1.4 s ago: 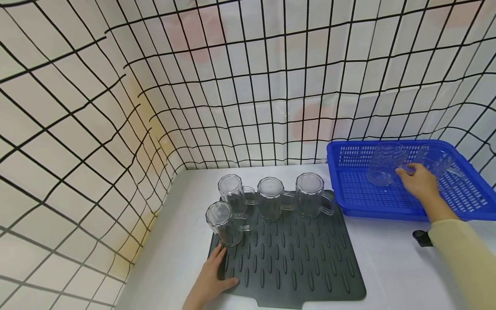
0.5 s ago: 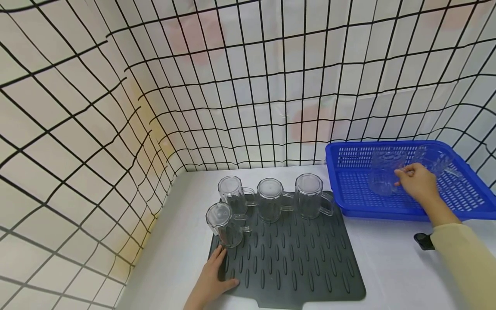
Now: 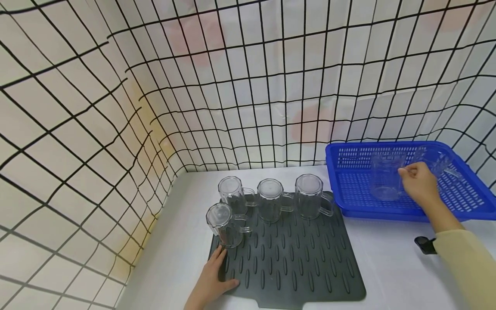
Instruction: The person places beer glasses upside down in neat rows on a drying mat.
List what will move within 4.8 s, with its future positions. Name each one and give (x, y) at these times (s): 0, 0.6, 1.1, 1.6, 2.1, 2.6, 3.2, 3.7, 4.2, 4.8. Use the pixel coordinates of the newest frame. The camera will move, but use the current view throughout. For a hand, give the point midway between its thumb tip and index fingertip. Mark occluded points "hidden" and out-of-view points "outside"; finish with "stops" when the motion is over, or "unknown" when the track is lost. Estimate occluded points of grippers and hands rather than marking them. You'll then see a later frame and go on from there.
clear glass beer mug: (387, 176) (388, 168) (378, 167) (370, 171) (357, 178) (342, 190) (319, 200) (306, 209) (295, 218) (284, 225)
right hand: (407, 168) (410, 164) (404, 162) (397, 168) (386, 176) (372, 186) (346, 196) (330, 203) (319, 210) (307, 217)

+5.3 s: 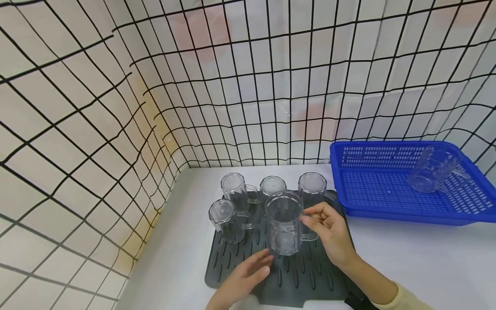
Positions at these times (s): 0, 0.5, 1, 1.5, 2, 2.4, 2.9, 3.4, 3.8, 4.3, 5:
clear glass beer mug: (284, 223) (286, 229) (292, 259) (293, 268) (295, 267) (294, 263) (290, 260) (287, 255) (284, 248) (281, 242) (278, 236)
left hand: (272, 255) (282, 238) (291, 243) (298, 245) (293, 244) (290, 240) (284, 234) (284, 230) (285, 228) (283, 227) (279, 225)
right hand: (307, 216) (314, 223) (320, 240) (317, 249) (316, 227) (325, 217) (325, 218) (321, 220) (311, 224) (305, 231) (299, 230)

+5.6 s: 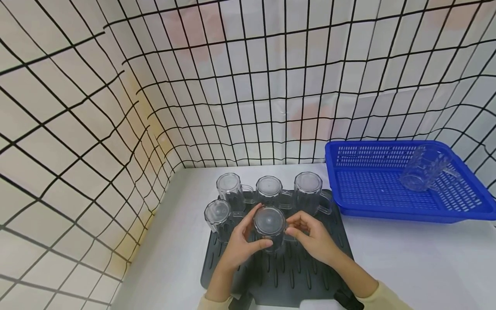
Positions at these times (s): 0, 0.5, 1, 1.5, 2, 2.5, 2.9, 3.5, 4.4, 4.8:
left hand: (270, 221) (266, 219) (265, 219) (265, 218) (262, 215) (259, 219) (256, 236) (236, 256) (232, 265) (232, 268)
right hand: (290, 226) (286, 223) (285, 224) (285, 223) (284, 219) (286, 219) (293, 217) (319, 210) (406, 179) (435, 175)

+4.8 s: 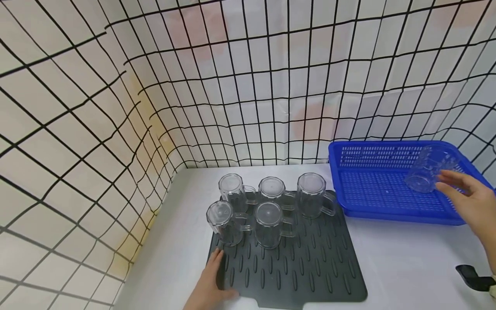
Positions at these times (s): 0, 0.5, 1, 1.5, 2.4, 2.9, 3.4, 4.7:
clear glass beer mug: (429, 170) (429, 170) (429, 170) (429, 170) hidden hidden hidden (411, 164)
right hand: (442, 177) (463, 175) (474, 174) (467, 172) unknown

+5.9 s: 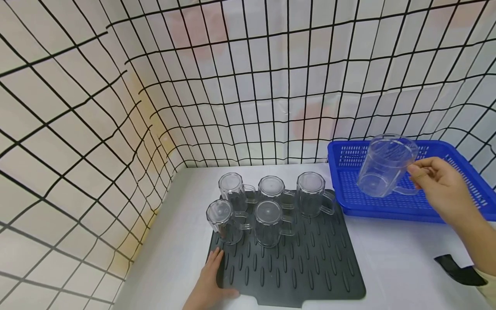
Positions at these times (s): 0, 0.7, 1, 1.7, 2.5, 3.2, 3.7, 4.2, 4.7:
clear glass beer mug: (385, 166) (366, 171) (360, 172) (339, 179) (322, 188) (314, 196) (308, 216) (307, 242) (308, 251)
right hand: (411, 169) (392, 175) (388, 177) (367, 184) (348, 190) (340, 199) (337, 222) (337, 258) (338, 269)

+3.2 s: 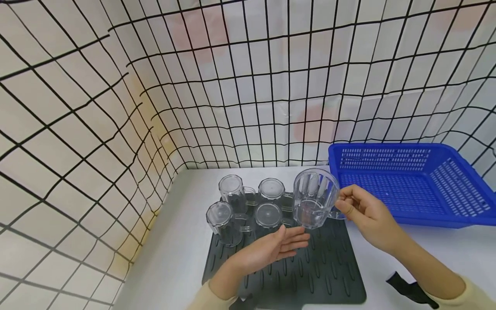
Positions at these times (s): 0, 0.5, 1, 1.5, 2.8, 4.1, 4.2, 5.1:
clear glass beer mug: (314, 199) (308, 219) (306, 245) (308, 255) (310, 252) (316, 236) (317, 235) (317, 226)
left hand: (299, 226) (300, 217) (307, 221) (313, 229) (312, 229) (321, 226) (321, 226) (320, 222)
right hand: (339, 203) (336, 225) (336, 262) (337, 273) (337, 221) stops

